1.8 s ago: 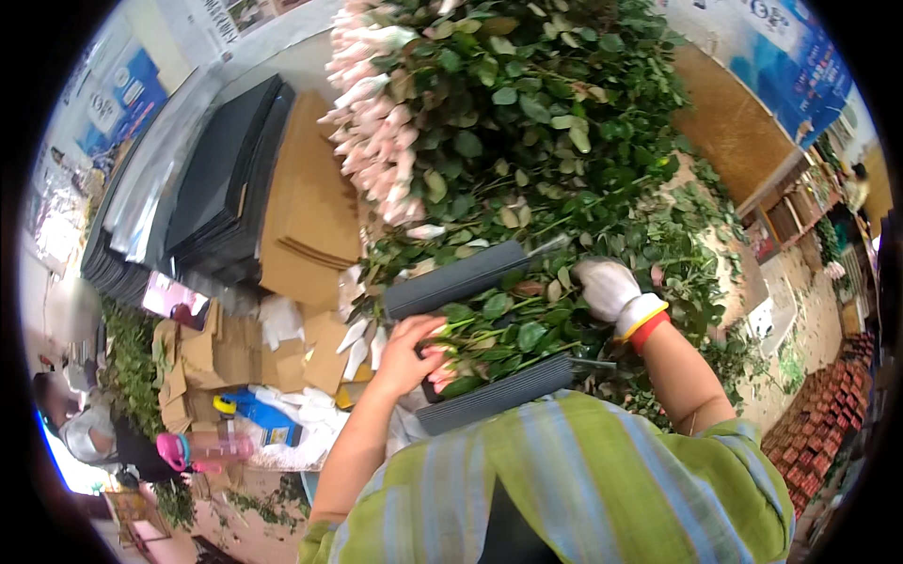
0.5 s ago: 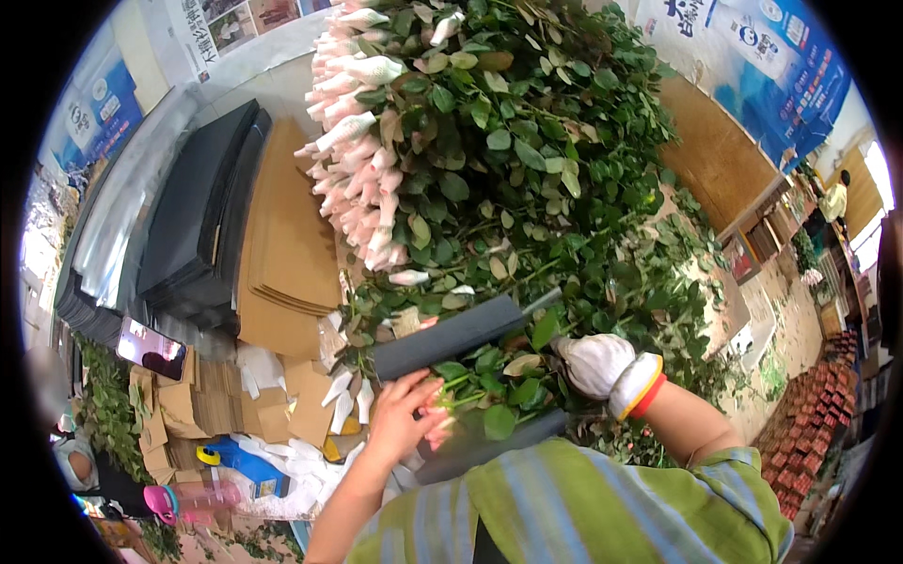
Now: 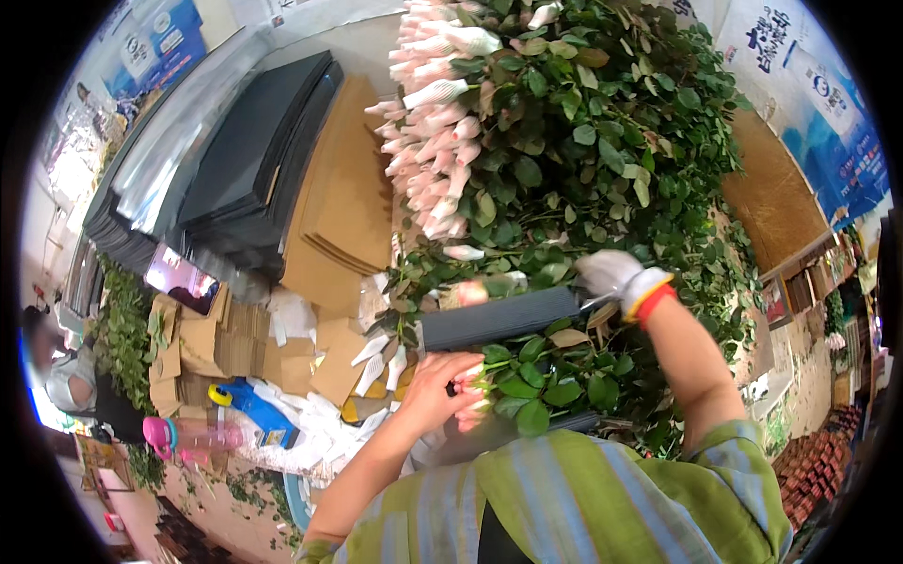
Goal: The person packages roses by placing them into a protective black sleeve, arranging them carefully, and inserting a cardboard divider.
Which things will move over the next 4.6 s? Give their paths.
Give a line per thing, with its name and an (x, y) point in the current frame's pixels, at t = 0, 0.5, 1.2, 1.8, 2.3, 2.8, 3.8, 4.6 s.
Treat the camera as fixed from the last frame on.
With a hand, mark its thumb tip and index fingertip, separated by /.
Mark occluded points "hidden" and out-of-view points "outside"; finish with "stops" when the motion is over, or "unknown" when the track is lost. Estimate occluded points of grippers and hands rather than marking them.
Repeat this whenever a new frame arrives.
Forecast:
bunch of pink roses: (533, 384) (528, 390) (524, 396) (516, 392) (487, 398) (496, 386) (509, 369) hidden
single pink rose: (529, 285) (545, 353) (528, 347) (517, 349) (512, 347) (495, 353) (495, 353) hidden
left hand: (476, 396)/(479, 361) (477, 391)/(475, 364) (476, 396)/(476, 372) (473, 397)/(474, 363) (468, 389)/(467, 363) (482, 413)/(480, 382) (491, 416)/(489, 381) (503, 393)/(477, 349)
right hand: (590, 279)/(585, 271) (610, 331)/(601, 321) (597, 327)/(599, 326) (562, 372)/(563, 368) (507, 396)/(509, 391) (511, 409)/(512, 394) (503, 421)/(516, 411) (348, 367)/(331, 359)

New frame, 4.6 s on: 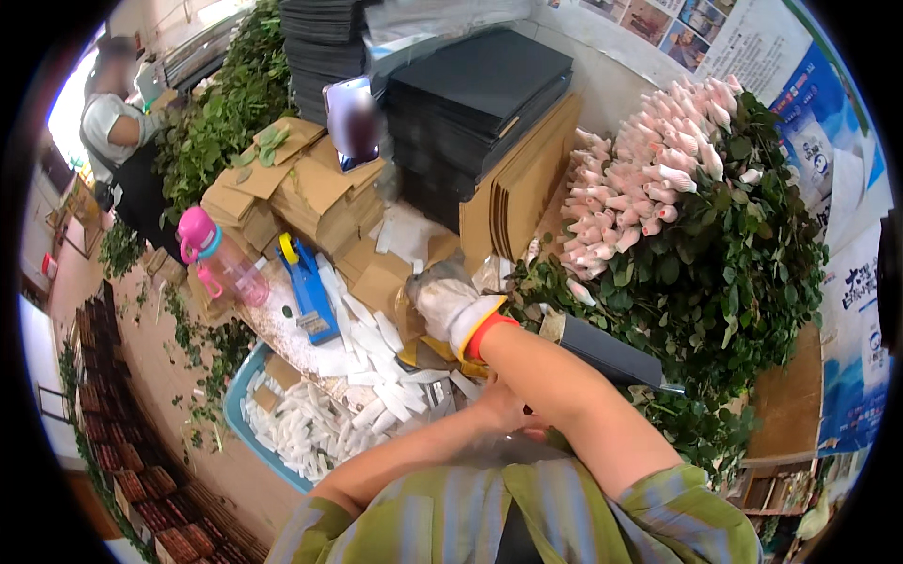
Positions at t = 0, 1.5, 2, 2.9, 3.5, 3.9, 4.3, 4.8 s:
black corrugated sleeve: (600, 360) (600, 360) (600, 360) (563, 406) (559, 398) (561, 402) (572, 405) (570, 402)
small cardboard divider: (412, 303) (558, 403) (557, 388) (530, 420) hidden hidden hidden hidden
left hand: (548, 420)/(549, 372) (496, 403)/(506, 378) (505, 427)/(559, 393) (526, 425)/(563, 391) (494, 397)/(516, 394) (512, 399)/(530, 380) (537, 427)/(566, 399) (526, 401)/(533, 396)
right hand: (431, 314)/(419, 296) (562, 395)/(547, 385) (552, 433)/(561, 435) (566, 431)/(565, 420) (552, 408)/(562, 402) (557, 396)/(565, 394) (664, 447)/(669, 439) (542, 409)/(563, 358)

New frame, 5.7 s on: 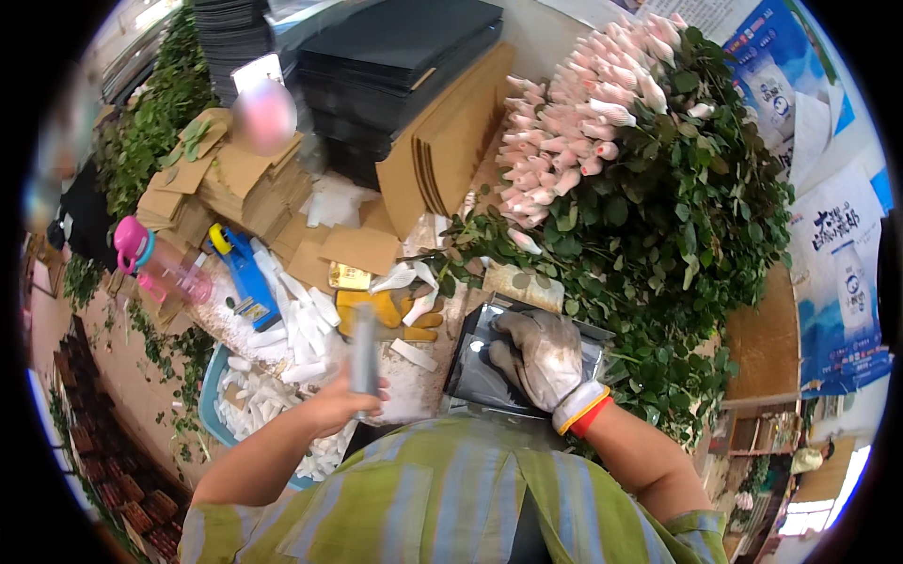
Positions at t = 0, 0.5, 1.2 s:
gray stapler: (364, 352) (447, 365) (384, 416)
left hand: (377, 405)/(370, 356) (413, 395)/(443, 344) (352, 420)/(378, 396)
right hand: (498, 348)/(508, 326) (504, 344)/(507, 329) (518, 337)/(513, 327)

